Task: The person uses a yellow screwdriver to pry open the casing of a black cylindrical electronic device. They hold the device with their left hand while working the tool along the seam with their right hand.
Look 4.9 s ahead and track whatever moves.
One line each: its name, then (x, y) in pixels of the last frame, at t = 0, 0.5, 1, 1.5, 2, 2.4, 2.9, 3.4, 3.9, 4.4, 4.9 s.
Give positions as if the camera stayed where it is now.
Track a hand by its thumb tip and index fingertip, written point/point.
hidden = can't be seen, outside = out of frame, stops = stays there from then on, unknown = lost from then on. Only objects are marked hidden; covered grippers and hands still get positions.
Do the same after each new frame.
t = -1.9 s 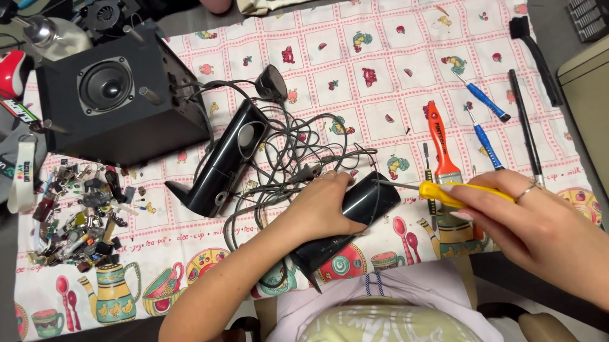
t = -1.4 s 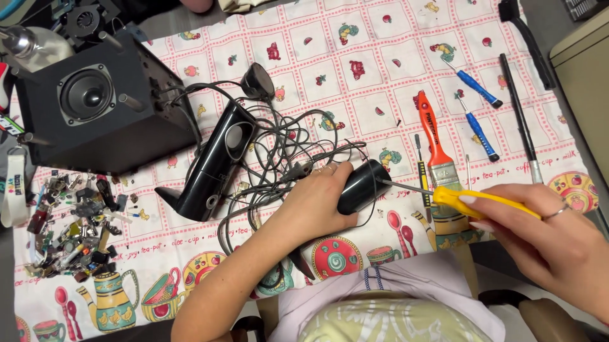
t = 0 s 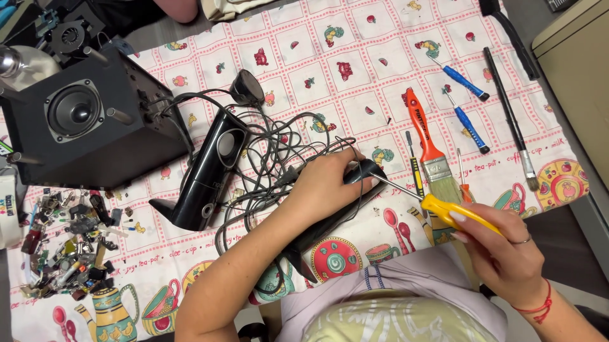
yellow-handled screwdriver: (439, 206) (449, 209) (442, 208) (438, 226) (440, 225) (443, 221) (438, 220) (436, 223) (442, 212) (441, 201) (442, 201)
left hand: (369, 183)/(362, 163) (371, 202)/(356, 165) (367, 211)/(354, 172) (359, 212)/(363, 161) (361, 214)/(371, 160) (360, 215)/(377, 155) (360, 213)/(376, 159) (361, 214)/(375, 161) (357, 213)/(373, 162) (356, 211)/(367, 157) (361, 212)/(372, 161)
right hand: (461, 233)/(460, 219) (480, 236)/(479, 224) (471, 236)/(468, 221) (460, 257)/(459, 231) (450, 231)/(440, 242) (451, 245)/(464, 211) (447, 209)/(453, 226) (443, 247)/(449, 218) (477, 248)/(465, 240) (478, 229)/(466, 208) (487, 228)/(476, 198)

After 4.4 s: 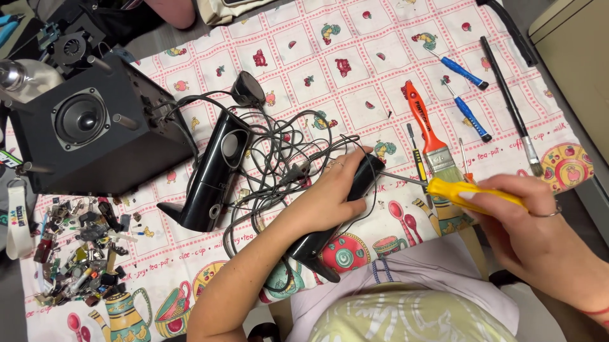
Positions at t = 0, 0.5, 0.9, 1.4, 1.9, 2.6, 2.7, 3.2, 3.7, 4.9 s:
yellow-handled screwdriver: (445, 190) (446, 190) (451, 194) (449, 198) (460, 200) (445, 197) (444, 198) (445, 199) (428, 210) (420, 190)
right hand: (483, 215)/(470, 195) (493, 214)/(480, 184) (490, 206)/(495, 205) (479, 229)/(479, 197) (486, 220)/(488, 201) (467, 219)/(470, 197) (466, 219)/(468, 199) (466, 222)/(469, 201) (442, 240)/(447, 222) (447, 193)/(436, 190)

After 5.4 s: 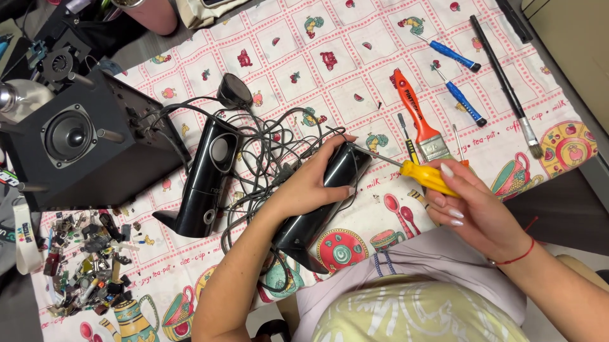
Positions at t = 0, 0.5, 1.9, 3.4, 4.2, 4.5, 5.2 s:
yellow-handled screwdriver: (411, 170) (404, 170) (404, 171) (436, 178) (435, 173) (431, 176) (442, 172)
left hand: (348, 191)/(352, 139) (349, 189)/(348, 137) (349, 189)/(348, 136) (347, 190)/(348, 137) (334, 195)/(348, 146) stops
right hand: (442, 171)/(428, 170) (434, 173)/(420, 169) (429, 166)/(413, 181) (466, 195)/(446, 174) (456, 193)/(443, 173) (451, 195)/(443, 174) (466, 194)/(465, 176)

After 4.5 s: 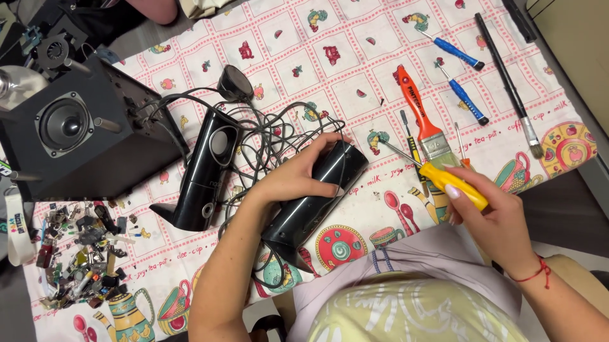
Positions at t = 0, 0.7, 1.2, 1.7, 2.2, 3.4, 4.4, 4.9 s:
yellow-handled screwdriver: (432, 173) (444, 170) (457, 166) (454, 165) (458, 176) (425, 179) (425, 168) (426, 178)
left hand: (337, 192)/(347, 142) (335, 192)/(347, 141) (334, 192)/(345, 141) (335, 192)/(346, 143) (335, 192)/(345, 141) (343, 196)/(351, 145) (347, 197)/(353, 144) (350, 200)/(355, 149)
right hand: (452, 192)/(445, 172) (468, 191)/(467, 174) (482, 184)/(482, 168) (479, 179)/(476, 166) (494, 193)/(485, 174) (452, 200)/(447, 176) (438, 155)/(436, 179) (428, 197)/(429, 182)

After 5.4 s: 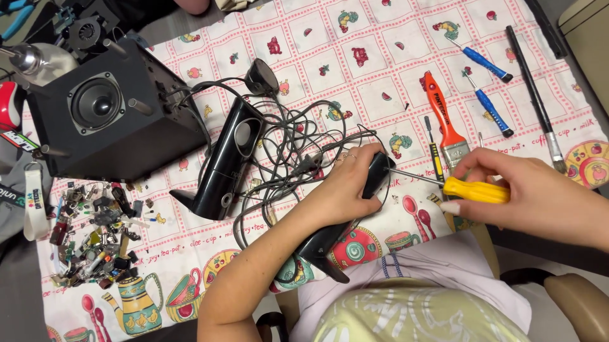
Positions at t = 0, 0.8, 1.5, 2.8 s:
right hand: (459, 212)/(456, 186) (452, 161)/(463, 180) (465, 207)/(459, 183) (460, 208)/(455, 189)

